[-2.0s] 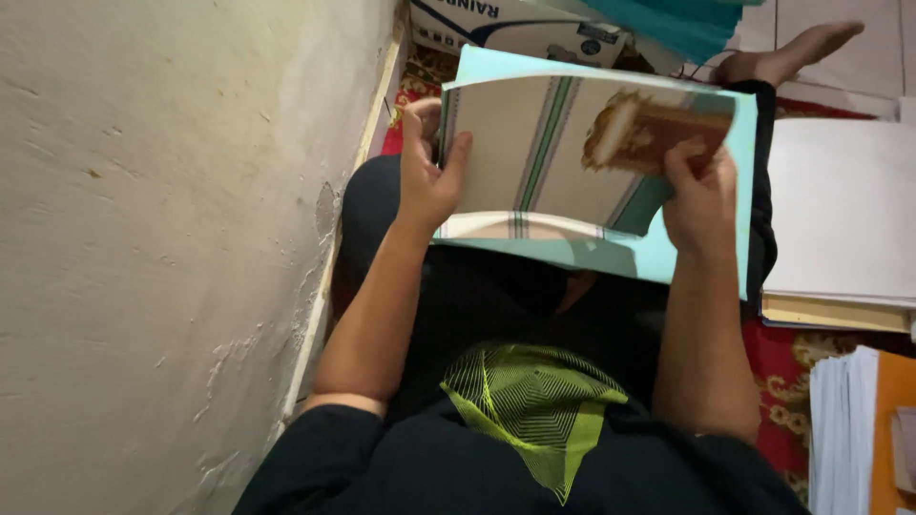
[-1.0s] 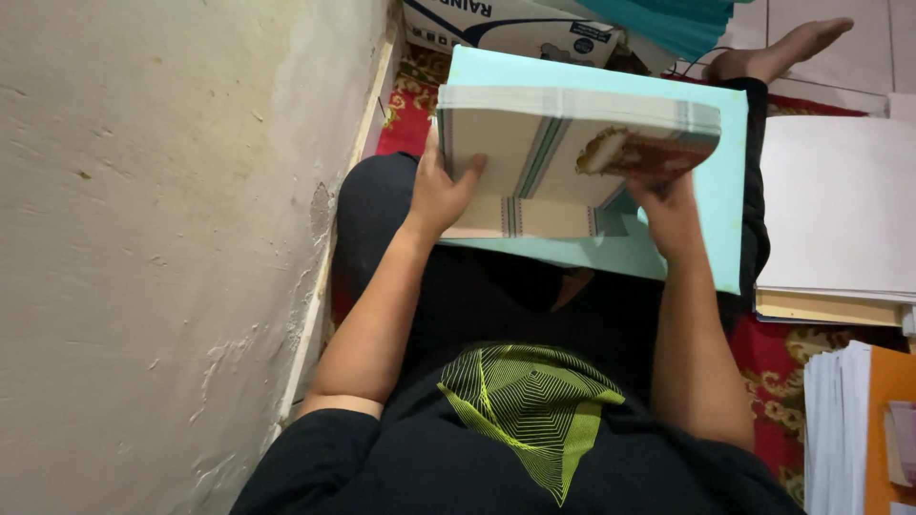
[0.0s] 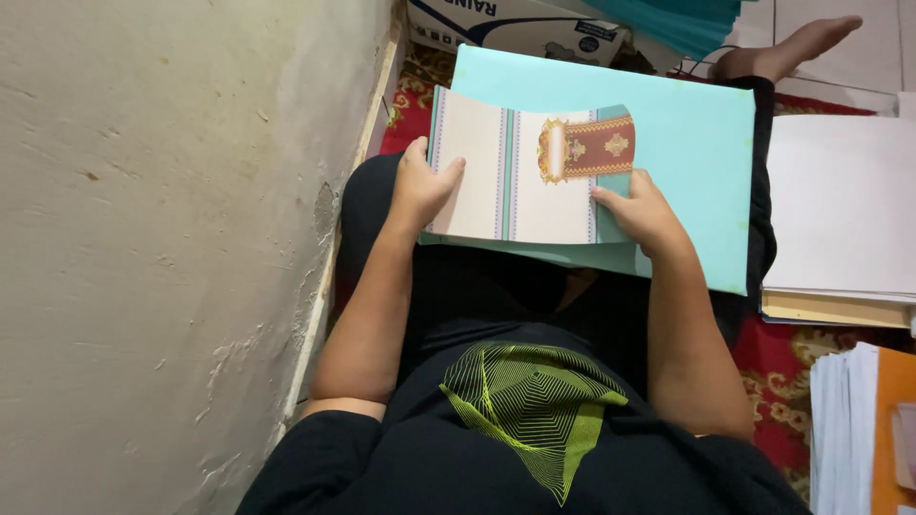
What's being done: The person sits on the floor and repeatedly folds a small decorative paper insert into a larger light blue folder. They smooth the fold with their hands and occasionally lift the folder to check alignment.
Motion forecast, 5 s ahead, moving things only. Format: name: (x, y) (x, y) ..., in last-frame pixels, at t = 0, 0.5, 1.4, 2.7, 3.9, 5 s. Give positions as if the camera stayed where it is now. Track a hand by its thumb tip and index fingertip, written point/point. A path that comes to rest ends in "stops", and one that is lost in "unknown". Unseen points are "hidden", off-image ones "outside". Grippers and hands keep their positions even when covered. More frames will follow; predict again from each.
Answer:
stack of decorative cream and teal paper cards: (530, 172) (551, 175) (588, 159) (586, 163) (575, 182) (568, 181)
left hand: (461, 162)/(433, 149) (476, 148)/(449, 150) (490, 165)/(476, 121) (509, 160)/(496, 142) (512, 162)/(480, 153) (512, 160)/(478, 154)
right hand: (592, 189)/(610, 179) (618, 187)/(625, 179) (659, 185)/(690, 147) (665, 195)/(684, 179) (628, 181)/(643, 193) (535, 174)/(541, 137)

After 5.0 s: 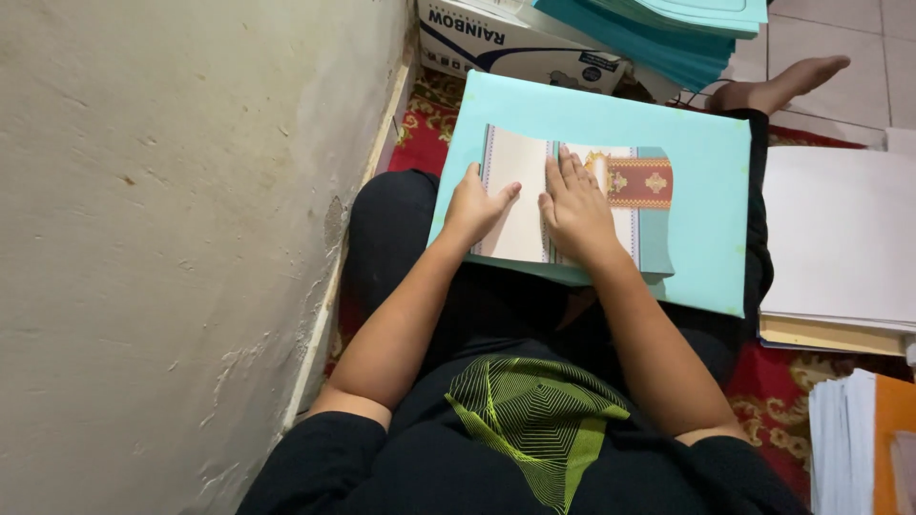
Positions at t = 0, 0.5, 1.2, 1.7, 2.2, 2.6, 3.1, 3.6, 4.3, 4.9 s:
left hand: (519, 182)/(486, 175) (519, 183)/(483, 170) (521, 183)/(486, 172) (519, 182)/(485, 173) (511, 182)/(477, 169) (583, 224)/(581, 187) (581, 221)/(581, 185) (568, 237)/(575, 200) stops
right hand: (541, 195)/(548, 160) (536, 187)/(552, 154) (536, 176)/(554, 143) (572, 211)/(609, 183) (588, 183)/(622, 156) (589, 184)/(623, 157) (587, 189)/(621, 159) (605, 191)/(631, 163) (677, 214)/(680, 201) (713, 209)/(656, 204)

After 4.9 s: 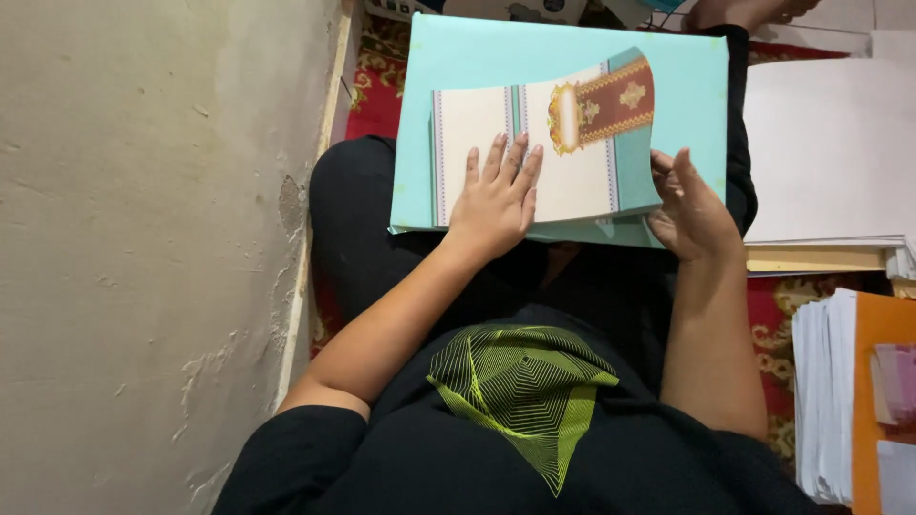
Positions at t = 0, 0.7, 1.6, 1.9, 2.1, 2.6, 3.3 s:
left hand: (535, 194)/(542, 151) (535, 194)/(541, 153) (534, 195)/(540, 153) (534, 195)/(540, 152) (563, 237)/(541, 153) (550, 222)/(536, 157) (545, 192)/(513, 143)
right hand: (687, 147)/(627, 146) (649, 158)/(642, 174) (625, 151)/(623, 149) (623, 146)/(615, 129) (627, 146)/(620, 123) (646, 154)/(639, 146) (616, 187)/(625, 149)

